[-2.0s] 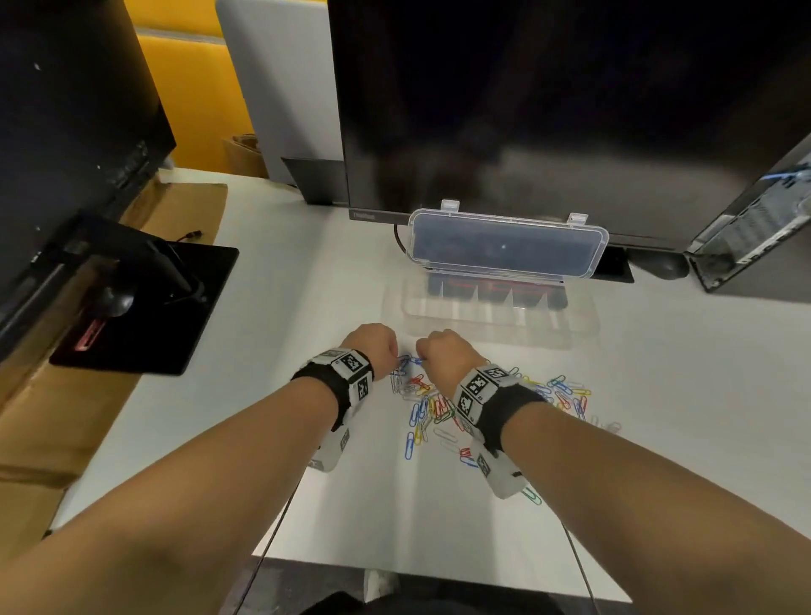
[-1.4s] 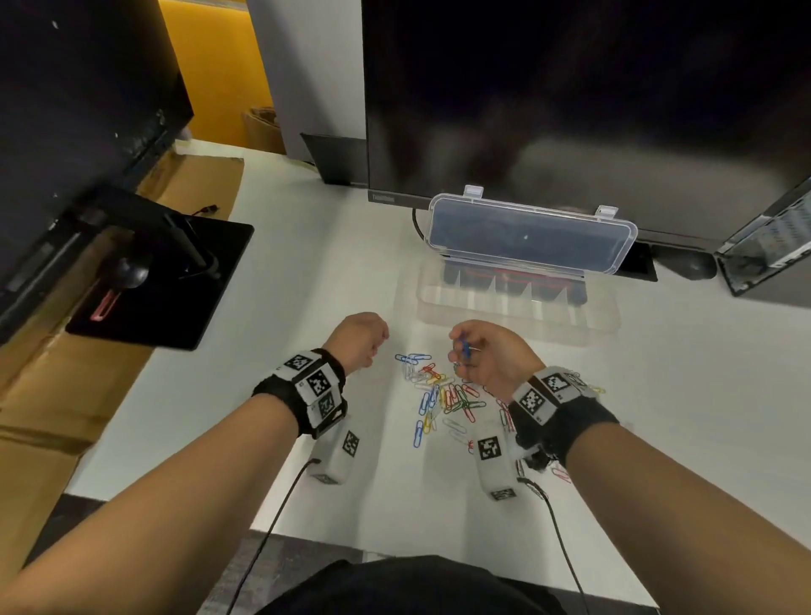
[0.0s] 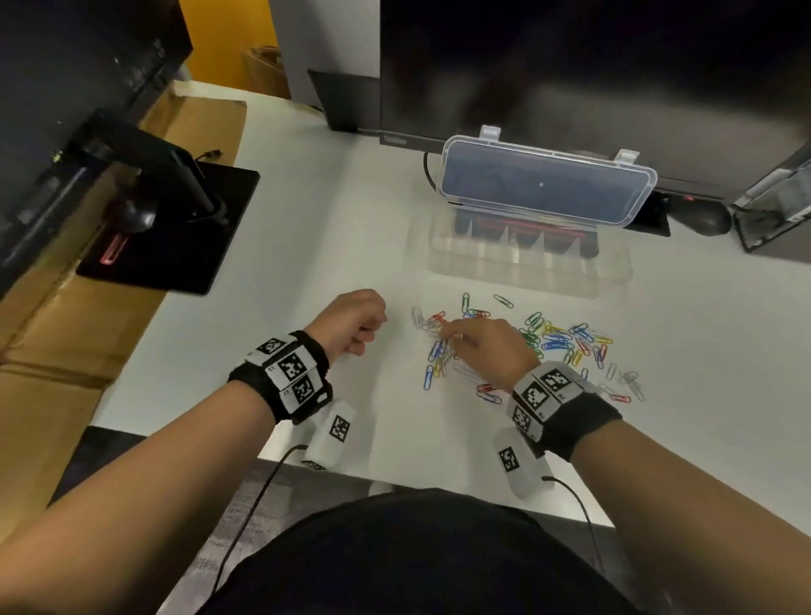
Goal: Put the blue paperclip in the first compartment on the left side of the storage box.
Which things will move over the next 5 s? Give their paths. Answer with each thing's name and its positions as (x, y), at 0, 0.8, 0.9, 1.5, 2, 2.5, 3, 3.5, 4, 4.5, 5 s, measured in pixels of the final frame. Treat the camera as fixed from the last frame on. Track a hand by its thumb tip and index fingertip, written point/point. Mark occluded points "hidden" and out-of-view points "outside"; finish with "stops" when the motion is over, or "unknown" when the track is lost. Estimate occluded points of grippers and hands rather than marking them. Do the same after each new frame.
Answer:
bunch of blue paperclips: hidden (496, 336) (512, 343) (525, 345) (537, 346) (541, 339) (546, 331) (531, 340) (500, 239) (442, 248) (442, 248)
blue paperclip: (436, 350) (402, 350) (402, 350) (405, 341) (393, 352) (381, 363) (386, 359) hidden hidden hidden hidden
blue paperclip: (428, 377) (428, 377) (428, 377) (428, 377) (428, 377) (428, 377) (428, 377) (418, 394) hidden hidden hidden
left hand: (380, 318)/(372, 315) (397, 353)/(389, 358) (396, 354)/(389, 361) (409, 345)/(410, 341) (397, 347)/(386, 336) (378, 361)/(368, 359) (394, 354)/(398, 346) (418, 390)/(408, 386) (436, 229)/(442, 224) (449, 204)/(457, 201) (461, 313)/(470, 315)
right hand: (457, 335)/(438, 331) (480, 321)/(482, 327) (507, 328)/(507, 329) (483, 402)/(486, 404) (526, 337)/(525, 330) (488, 321)/(489, 320) (537, 323)/(544, 326) (522, 323)/(516, 323) (494, 210)/(483, 209) (476, 187)/(459, 205) (487, 312)/(476, 312)

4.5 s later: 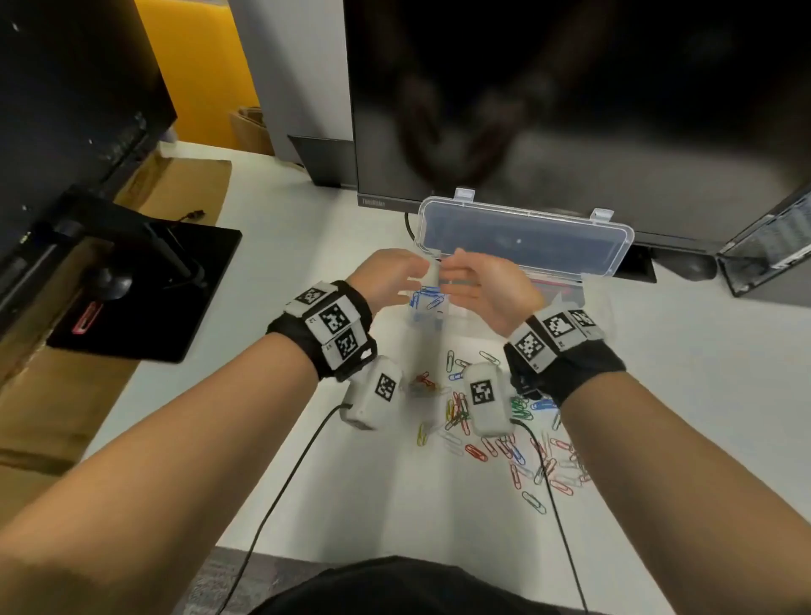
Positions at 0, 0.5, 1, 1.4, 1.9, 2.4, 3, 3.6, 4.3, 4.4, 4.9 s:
bunch of blue paperclips: hidden hidden hidden hidden (606, 408) (545, 402) (603, 404) (563, 408) (573, 404) (565, 398) (620, 419)
bunch of blue paperclips: hidden hidden hidden (451, 367) (472, 383) (492, 398) hidden hidden hidden hidden (514, 413)
left hand: (428, 268)/(435, 265) (445, 375)/(455, 375) (458, 369)/(454, 366) (442, 367)/(457, 365) (497, 393)/(503, 394) (487, 398)/(484, 393) (500, 380)/(502, 390) (520, 422)/(521, 428) (517, 454)/(512, 456) (513, 440)/(512, 445) (529, 394)/(542, 406)
right hand: (454, 251)/(439, 265) (472, 372)/(462, 371) (505, 389)/(493, 383) (519, 384)/(514, 389) (595, 387)/(596, 394) (549, 403)/(552, 403) (599, 407)/(605, 409) (564, 408)/(550, 402) (560, 410)/(559, 411) (569, 403)/(569, 409) (611, 403)/(604, 397)

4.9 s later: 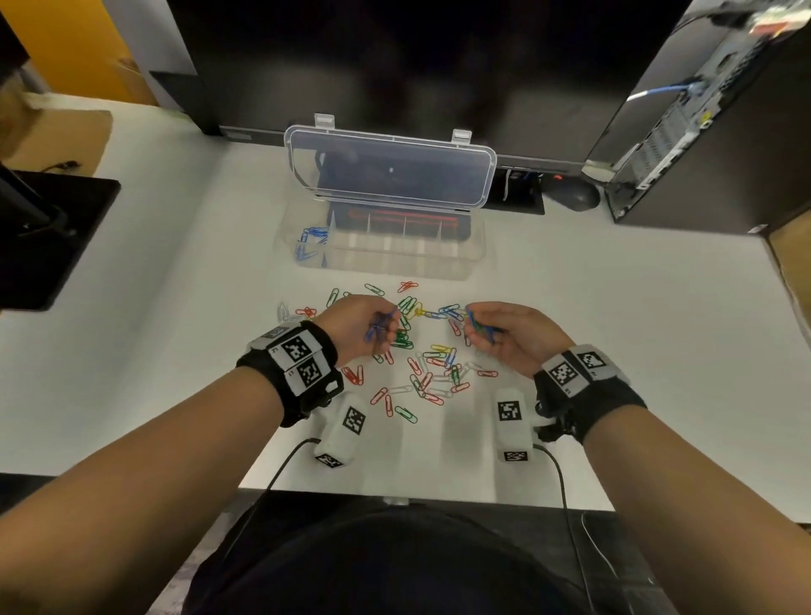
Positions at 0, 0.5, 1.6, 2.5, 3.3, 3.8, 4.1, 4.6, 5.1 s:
bunch of blue paperclips: (378, 328) (418, 302) hidden hidden (418, 323) (427, 322) (433, 322) hidden hidden
left hand: (395, 311)/(400, 318) (432, 306)/(424, 309) (424, 312)/(428, 314) (462, 339)/(445, 343) (426, 317)/(426, 313) (444, 314)/(441, 318) (440, 326)/(442, 336) (470, 319)/(471, 323) (457, 327)/(450, 329)
right hand: (474, 315)/(467, 310) (485, 313)/(479, 310) (463, 304)/(460, 306) (489, 327)/(487, 329) (475, 320)/(473, 329) (457, 331)/(463, 329) (482, 325)/(482, 334) (509, 328)/(510, 331) (485, 332)/(485, 338)

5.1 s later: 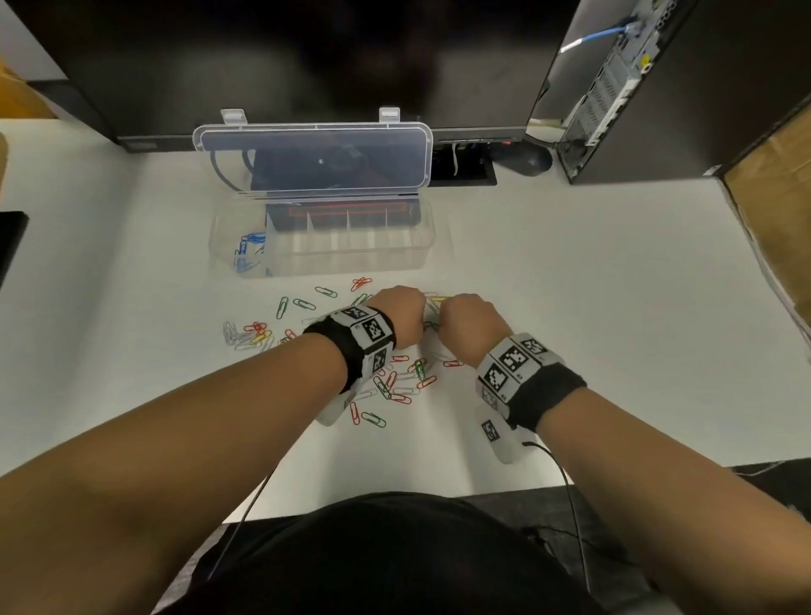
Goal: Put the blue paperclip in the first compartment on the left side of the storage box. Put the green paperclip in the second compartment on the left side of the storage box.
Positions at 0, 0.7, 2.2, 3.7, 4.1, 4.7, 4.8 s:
bunch of blue paperclips: hidden (414, 317) (252, 248) stops
bunch of green paperclips: hidden hidden hidden hidden (334, 311) (304, 350) (306, 345)
left hand: (416, 320)/(411, 322) (257, 321)/(268, 311) (188, 328)/(196, 323) (272, 299)/(269, 303) (218, 338)/(228, 347) (255, 362)/(263, 363) (252, 363)/(259, 363)
right hand: (446, 321)/(448, 326) (390, 307)/(381, 302) (231, 221)/(201, 186) (318, 308)/(322, 301) (328, 309)/(313, 315) (309, 346)/(316, 346) (314, 339)/(319, 345)

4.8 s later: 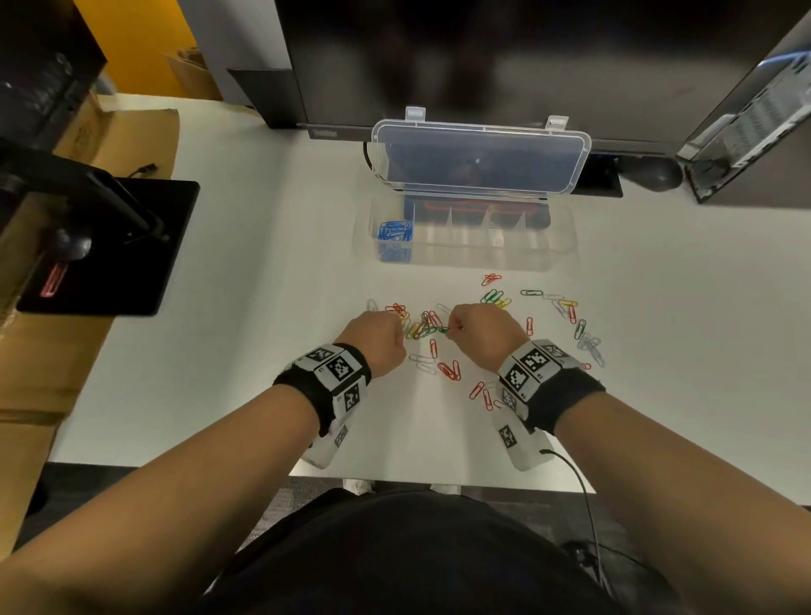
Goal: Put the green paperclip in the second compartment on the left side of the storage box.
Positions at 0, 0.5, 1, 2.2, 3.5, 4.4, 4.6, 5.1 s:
bunch of green paperclips: (441, 330) (479, 327) (561, 302) hidden hidden hidden hidden (537, 316)
left hand: (396, 341)/(397, 341) (413, 313)/(420, 303) (470, 295)/(466, 295) (481, 275)/(460, 282) (450, 309)/(467, 317) (489, 319)/(488, 314) (478, 319)/(475, 319) (474, 319)/(472, 318)
right hand: (452, 326)/(452, 331) (477, 318)/(474, 321) (556, 266)/(558, 277) (534, 304)/(536, 318) (529, 290)/(508, 286) (516, 317)/(521, 319) (519, 322)/(535, 332) (523, 303)/(526, 307)

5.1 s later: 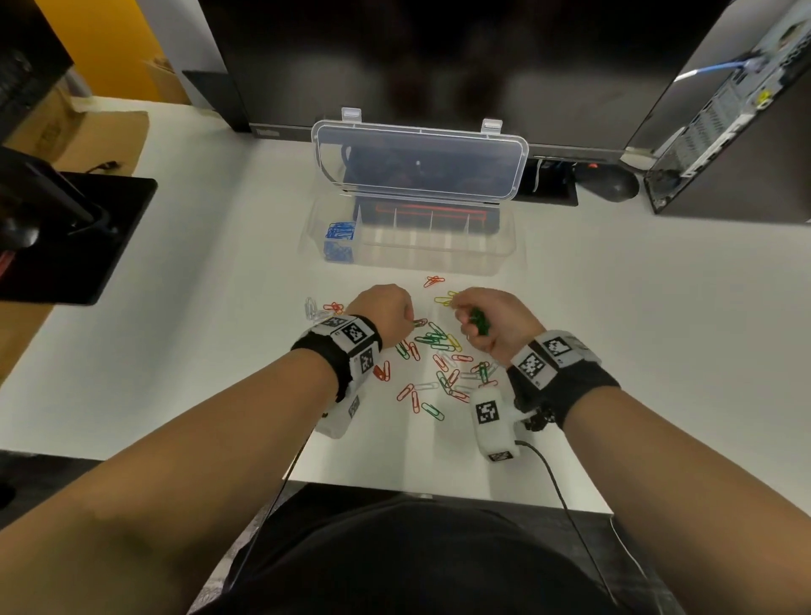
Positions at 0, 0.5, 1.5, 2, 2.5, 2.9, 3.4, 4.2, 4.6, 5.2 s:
bunch of green paperclips: (479, 320) (443, 291) (375, 236) stops
small bunch of green paperclips: hidden hidden hidden hidden hidden (469, 299) hidden hidden (486, 368) (519, 362)
left hand: (409, 320)/(410, 320) (393, 296)/(393, 305) (373, 180)/(377, 196) (360, 265)/(366, 271) (395, 346)/(409, 347) (383, 323)/(397, 316) (444, 376)/(454, 376) (403, 357)/(412, 370) (408, 368)/(415, 365) (438, 410)/(430, 413)
right hand: (455, 304)/(455, 308) (440, 324)/(452, 328) (403, 154)/(391, 204) (426, 286)/(423, 293) (432, 323)/(434, 326) (469, 306)/(467, 306) (447, 334)/(446, 336) (495, 359)/(508, 374) (496, 363)/(501, 370) (495, 342)/(506, 345)

